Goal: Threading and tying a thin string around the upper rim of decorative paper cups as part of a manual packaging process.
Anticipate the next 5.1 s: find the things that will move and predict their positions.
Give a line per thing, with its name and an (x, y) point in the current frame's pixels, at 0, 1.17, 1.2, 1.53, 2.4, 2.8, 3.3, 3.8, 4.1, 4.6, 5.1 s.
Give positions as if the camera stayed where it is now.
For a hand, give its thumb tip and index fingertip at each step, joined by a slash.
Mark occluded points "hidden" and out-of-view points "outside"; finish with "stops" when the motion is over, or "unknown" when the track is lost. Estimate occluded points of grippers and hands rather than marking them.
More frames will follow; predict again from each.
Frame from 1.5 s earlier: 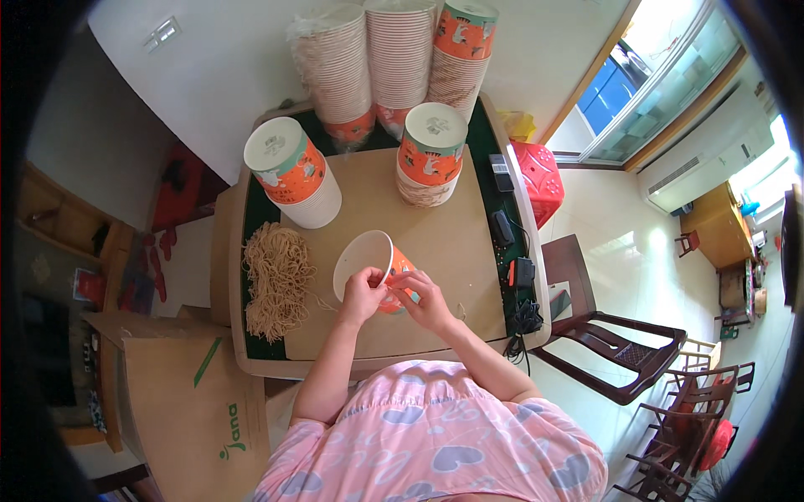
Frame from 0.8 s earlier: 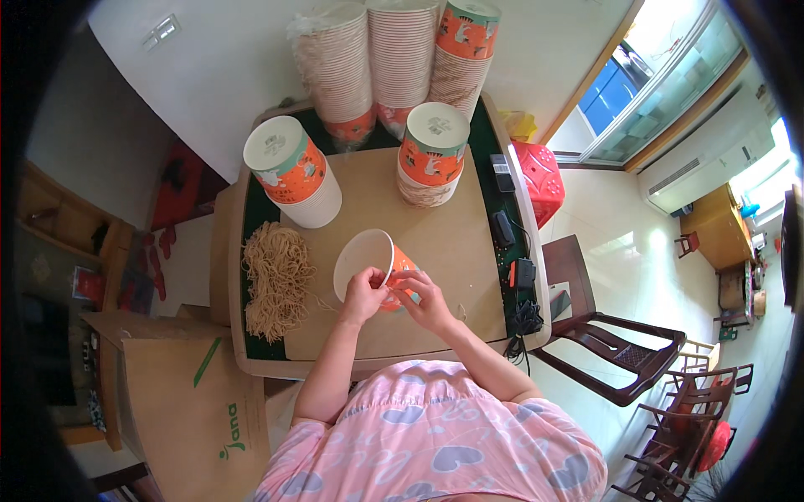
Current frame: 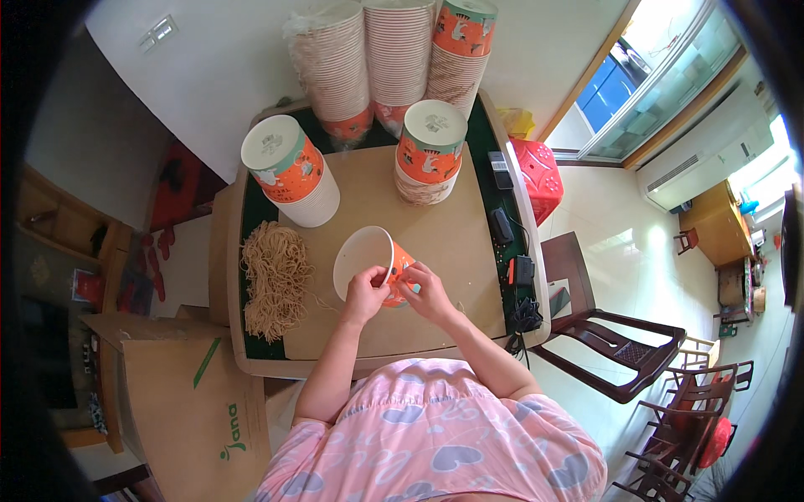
orange and white paper cup: (373, 265) (384, 256) (383, 259) (384, 269) (390, 278) (387, 277) (387, 278) (388, 277) (387, 278) (394, 280) (392, 283)
thin tan string: (457, 309) (436, 322) (434, 323) (442, 319) (423, 310) (415, 278) (417, 318) (411, 321) stops
left hand: (385, 286)/(391, 275) (417, 259)/(416, 259) (415, 260)/(415, 260) (412, 263)/(415, 264) (399, 271)/(402, 272) (411, 273)/(415, 276) (407, 277)/(411, 279) (410, 272)/(413, 280) (416, 268)/(417, 277) (424, 280)/(422, 286) (420, 274)/(419, 279)
right hand: (400, 285)/(402, 281) (426, 259)/(426, 264) (427, 259)/(426, 265) (431, 260)/(424, 260) (419, 286)/(416, 283) (412, 307)/(402, 302) (422, 289)/(417, 281) (419, 284)/(421, 282) (423, 285)/(423, 281) stops

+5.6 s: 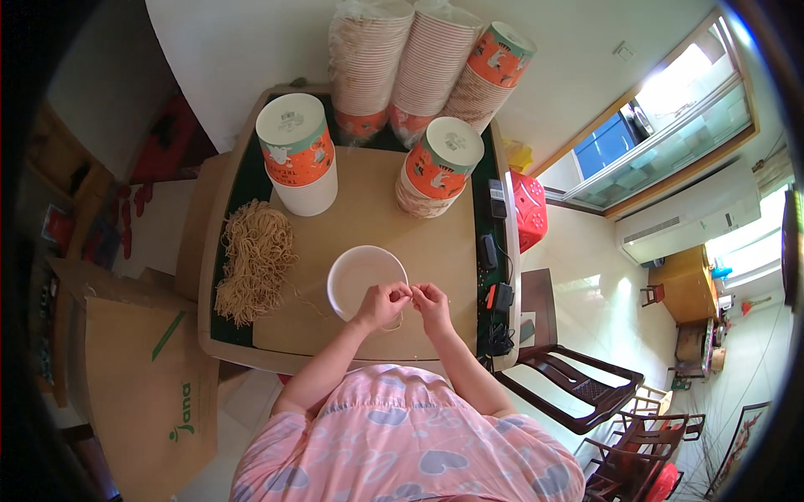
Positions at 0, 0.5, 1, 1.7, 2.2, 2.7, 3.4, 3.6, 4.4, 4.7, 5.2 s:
left hand: (408, 296)/(407, 295) (401, 299)/(399, 296) (395, 293)/(394, 292) (397, 294)/(397, 291) (397, 295)/(394, 293) (385, 292)/(382, 292) stops
right hand: (414, 288)/(412, 290) (408, 294)/(402, 291) (403, 294)/(403, 290) (405, 291)/(400, 293) (403, 293)/(400, 294) (397, 297)/(397, 294) stops

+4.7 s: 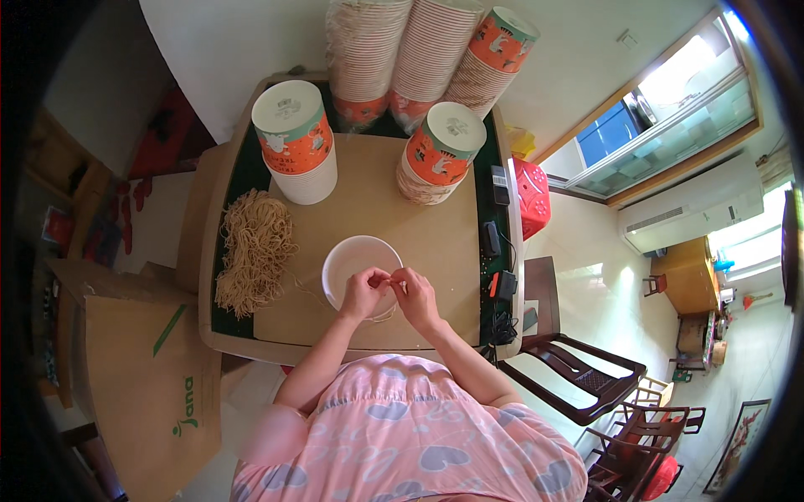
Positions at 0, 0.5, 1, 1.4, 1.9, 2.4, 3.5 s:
orange and white paper cup: (363, 274) (363, 274) (363, 274) (363, 274) (363, 274) (363, 274) (391, 248)
thin tan string: (379, 320) (380, 319) (379, 320) (379, 320) (380, 320) (383, 318) (396, 241)
right hand: (395, 284)/(398, 278) (393, 284)/(395, 281) (393, 284)/(398, 282) (395, 284)/(396, 282) (396, 284)/(398, 282) (401, 280)/(403, 277) (419, 220)/(418, 215)

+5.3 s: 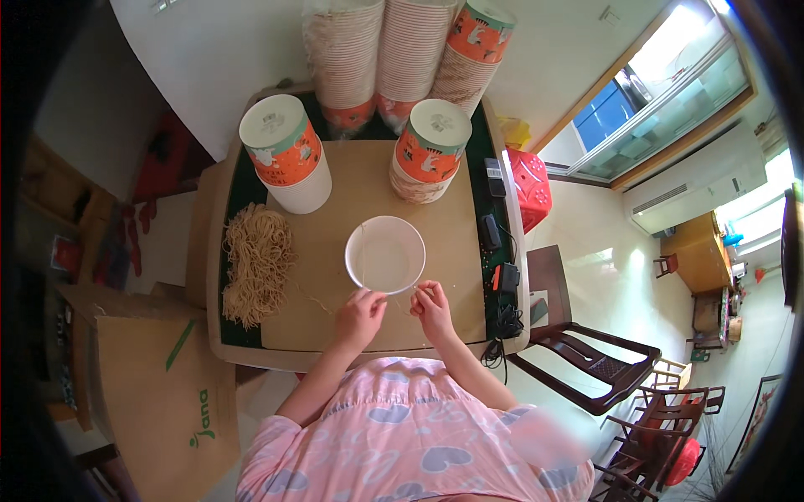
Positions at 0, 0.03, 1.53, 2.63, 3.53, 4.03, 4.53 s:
thin tan string: (363, 265) (365, 261) (358, 261) (356, 261) (357, 262) (355, 272) (369, 289)
left hand: (382, 306)/(383, 297) (385, 303)/(387, 294) (386, 279)/(387, 269) (385, 279)/(389, 270) (389, 279)/(391, 272) (396, 284)/(402, 276) (411, 281)/(411, 281)
right hand: (420, 290)/(421, 286) (420, 290)/(421, 286) (405, 280)/(406, 266) (397, 281)/(399, 273) (402, 279)/(405, 273) (404, 278)/(406, 273) (418, 278)/(420, 273)

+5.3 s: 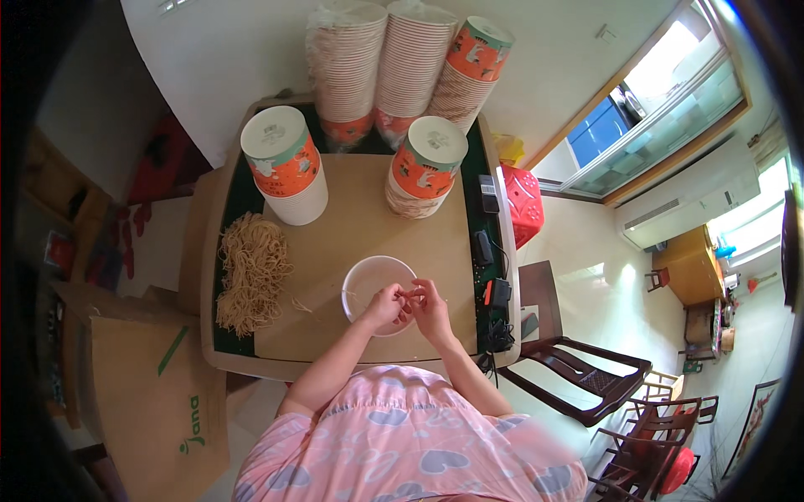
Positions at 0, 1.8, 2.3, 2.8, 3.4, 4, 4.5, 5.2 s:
left hand: (402, 298)/(407, 298) (401, 307)/(400, 303) (408, 312)/(404, 301) (409, 305)/(408, 295) (409, 299)/(407, 297) (407, 301)/(407, 304) (411, 305)/(405, 308) (411, 309)/(402, 321)
right hand: (416, 300)/(416, 283) (412, 306)/(413, 294) (417, 307)/(415, 300) (420, 305)/(421, 304) (418, 307)/(419, 306) (415, 308)/(417, 307) (419, 316)/(421, 315) (408, 322)/(409, 318)

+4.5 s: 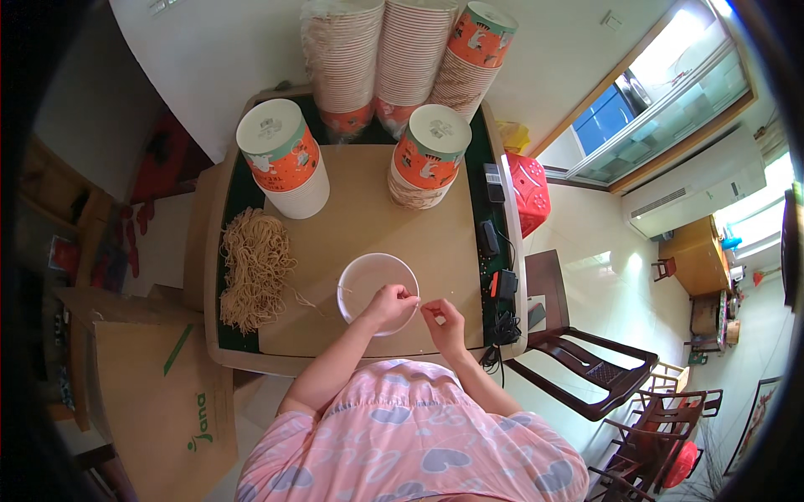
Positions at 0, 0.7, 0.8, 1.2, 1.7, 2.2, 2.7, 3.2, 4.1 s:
thin tan string: (356, 295) (363, 303) (362, 301) (357, 300) (356, 299) (358, 303) (356, 304) (354, 313) (358, 302)
right hand: (424, 310)/(426, 308) (413, 316)/(414, 312) (410, 316)/(410, 312) (409, 315)/(409, 312) (408, 319)/(409, 315) (409, 319)/(409, 314) (413, 316)/(414, 312) (419, 306)/(421, 304) (426, 302)/(423, 303)

